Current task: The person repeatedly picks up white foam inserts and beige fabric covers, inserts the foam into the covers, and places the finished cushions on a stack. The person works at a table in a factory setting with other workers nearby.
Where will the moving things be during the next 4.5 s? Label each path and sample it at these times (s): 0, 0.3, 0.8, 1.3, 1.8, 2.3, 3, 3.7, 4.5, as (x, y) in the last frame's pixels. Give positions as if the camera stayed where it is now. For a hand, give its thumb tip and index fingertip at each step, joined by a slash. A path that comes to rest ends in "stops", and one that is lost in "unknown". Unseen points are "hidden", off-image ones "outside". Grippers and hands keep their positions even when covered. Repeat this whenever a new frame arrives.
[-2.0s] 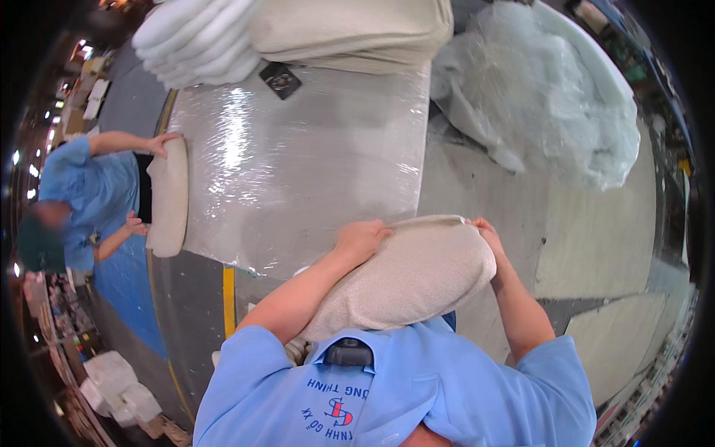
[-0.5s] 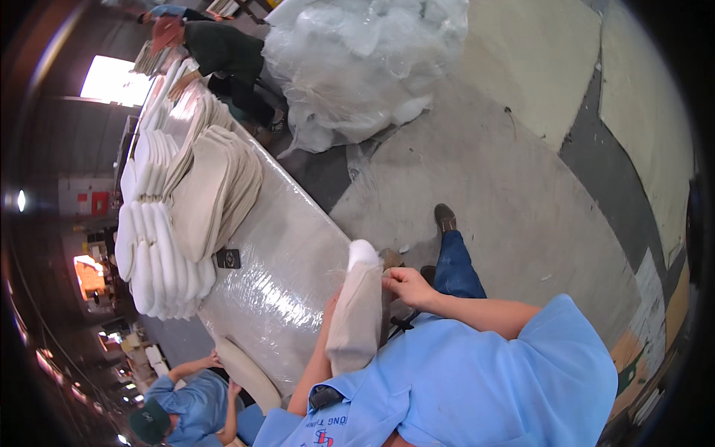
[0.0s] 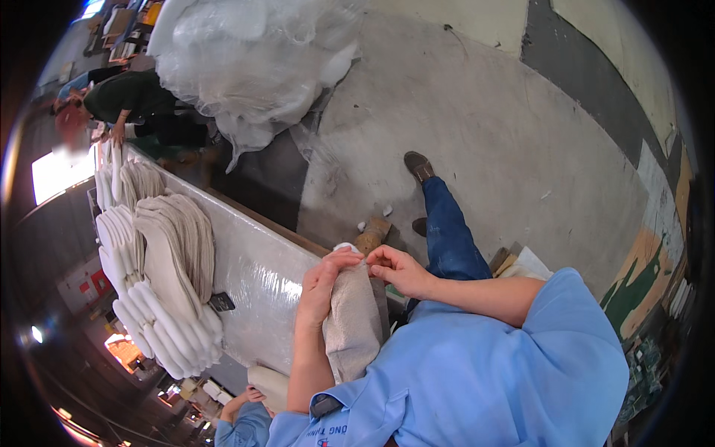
beige fabric-covered cushion: (353, 320) (350, 319) (346, 320) (342, 328) (346, 328) (346, 319) (342, 320) (351, 309) (396, 303)
left hand: (330, 262)/(353, 261) (334, 252)/(348, 262) (338, 257)/(342, 255) (353, 268)/(341, 263) (353, 271)/(342, 265) (352, 249)/(349, 259) (360, 272)/(343, 265) (356, 243)/(355, 254) (382, 228)/(382, 235)
right hand: (370, 271)/(366, 266) (362, 271)/(360, 269) (347, 257)/(350, 257) (359, 281)/(361, 289) (363, 274)/(364, 286) (362, 262)/(356, 276) (361, 263)/(353, 276) (370, 245)/(362, 266) (399, 227)/(382, 242)

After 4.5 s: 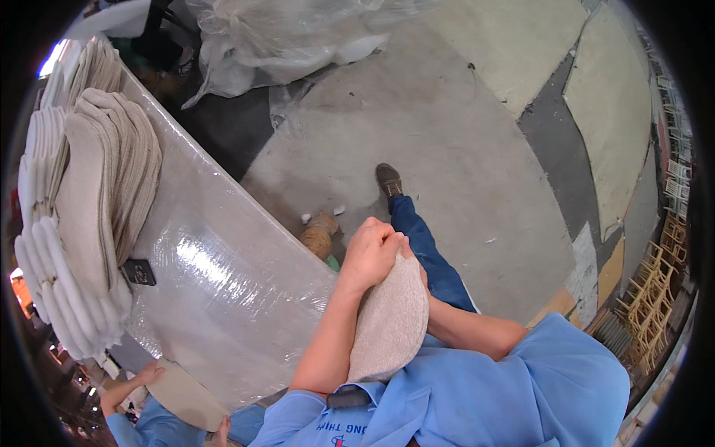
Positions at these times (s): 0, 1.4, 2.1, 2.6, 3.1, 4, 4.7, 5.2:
beige fabric-covered cushion: (391, 320) (395, 305) (388, 308) (393, 305) (403, 298) (375, 296) (367, 304) (363, 329)
left hand: (399, 236)/(391, 243) (378, 223)/(376, 233) (363, 262)/(354, 262) (351, 230)/(349, 237) (367, 217)/(362, 225) (312, 264)/(311, 266) (334, 311)/(321, 301) (364, 363)/(347, 349)
right hand: (406, 239)/(381, 249) (373, 233)/(371, 238) (396, 215)/(376, 237) (397, 222)/(375, 242) (394, 249)/(377, 252) (368, 240)/(351, 244) (369, 233)/(356, 230) (333, 330)/(320, 303)

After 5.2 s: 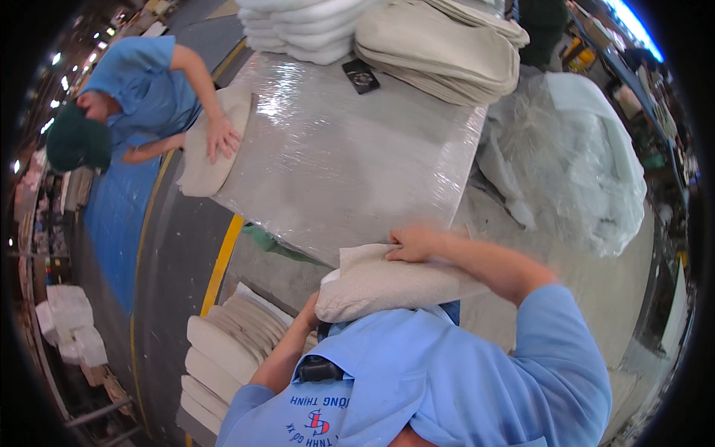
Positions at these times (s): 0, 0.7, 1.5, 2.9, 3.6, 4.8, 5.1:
beige fabric-covered cushion: (385, 285) (421, 206) (416, 250) (442, 262) (431, 259) (437, 258) (424, 261)
left hand: (344, 301)/(344, 282) (433, 176)/(433, 176) (447, 210)/(434, 216) (471, 215)/(466, 221) (467, 223)/(462, 230) (473, 235)/(467, 245) (462, 239)/(457, 248)
right hand: (387, 259)/(395, 243) (457, 203)/(445, 195) (472, 247)/(457, 246) (460, 253)/(446, 247) (484, 263)/(481, 260) (481, 248)/(475, 251) (471, 249)/(467, 254)

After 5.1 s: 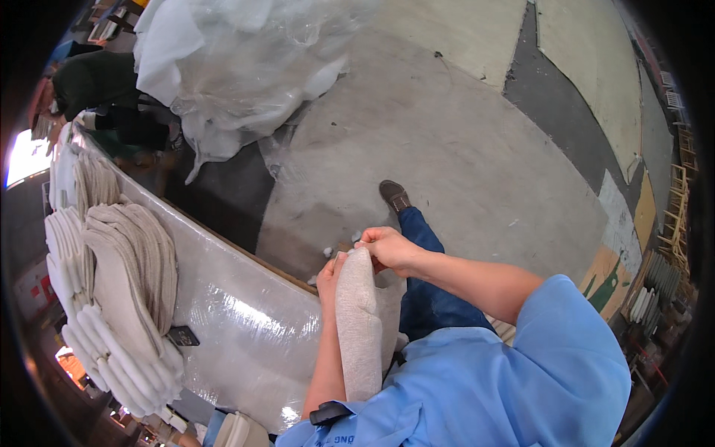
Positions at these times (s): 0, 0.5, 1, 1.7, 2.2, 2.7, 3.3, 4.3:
beige fabric-covered cushion: (361, 326) (368, 326) (368, 351) (385, 345) (386, 337) (386, 346) (379, 349) (362, 338)
left hand: (340, 252)/(351, 259) (347, 254)/(340, 265) (334, 334)/(338, 333) (337, 342)/(340, 340) (327, 338)/(329, 340) (348, 370)/(353, 369) (357, 386)/(362, 384) (331, 320)/(333, 321)
right hand: (353, 242)/(359, 250) (377, 251)/(365, 261) (318, 299)/(306, 275) (329, 321)/(329, 310) (312, 323)/(315, 312) (320, 324)/(323, 312) (320, 319)/(320, 311) (362, 301)/(360, 306)

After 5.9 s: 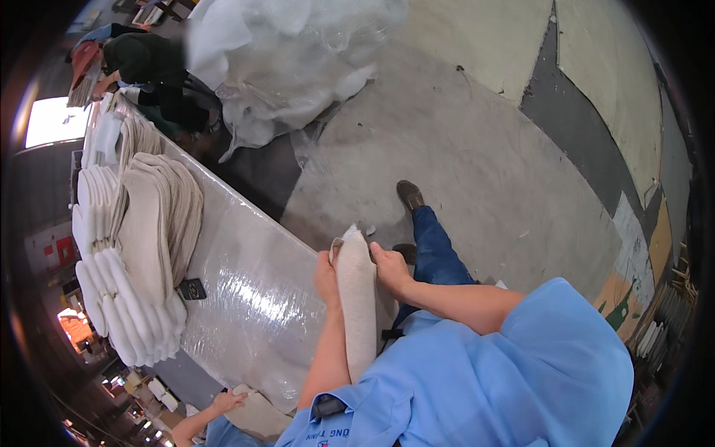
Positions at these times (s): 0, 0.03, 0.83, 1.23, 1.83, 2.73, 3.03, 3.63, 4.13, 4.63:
beige fabric-covered cushion: (357, 304) (358, 304) (350, 291) (356, 288) (348, 300) (349, 301) (357, 305) (380, 299) (367, 295) (367, 294)
left hand: (339, 247)/(338, 255) (340, 247)/(338, 255) (364, 301)/(331, 277) (361, 295)/(344, 277) (361, 305)/(336, 282) (342, 252)/(342, 242) (339, 245)/(335, 238) (360, 232)/(358, 245) (354, 231)/(358, 246) (367, 232)/(375, 244)
right hand: (371, 242)/(367, 261) (369, 242)/(366, 261) (340, 260)/(334, 263) (328, 255)/(338, 258) (331, 274)/(337, 277) (367, 247)/(367, 256) (370, 243)/(368, 255) (388, 263)/(381, 274) (391, 231)/(387, 255) (387, 223)/(381, 230)

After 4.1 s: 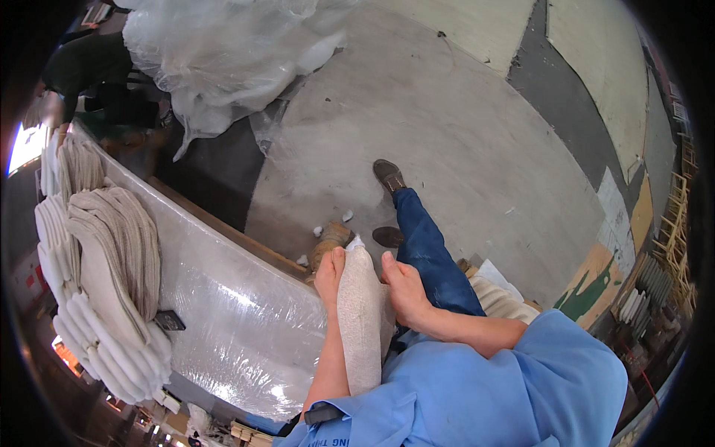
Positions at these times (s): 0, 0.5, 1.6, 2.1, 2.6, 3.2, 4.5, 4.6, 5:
beige fabric-covered cushion: (363, 322) (363, 321) (363, 390) (376, 368) (390, 314) (410, 313) (361, 325) (353, 324) (352, 334)
left hand: (338, 247)/(343, 260) (353, 248)/(364, 258) (319, 327)/(333, 325) (325, 301)/(336, 294) (355, 242)/(357, 249) (353, 249)/(364, 262) (329, 257)/(344, 267) (326, 259)/(340, 264) (331, 255)/(347, 255)
right hand: (384, 251)/(381, 277) (380, 243)/(372, 250) (350, 320)/(332, 318) (341, 294)/(348, 303) (363, 232)/(368, 242) (361, 249)/(369, 257) (342, 216)/(347, 247) (341, 214)/(341, 243) (342, 267)/(335, 283)

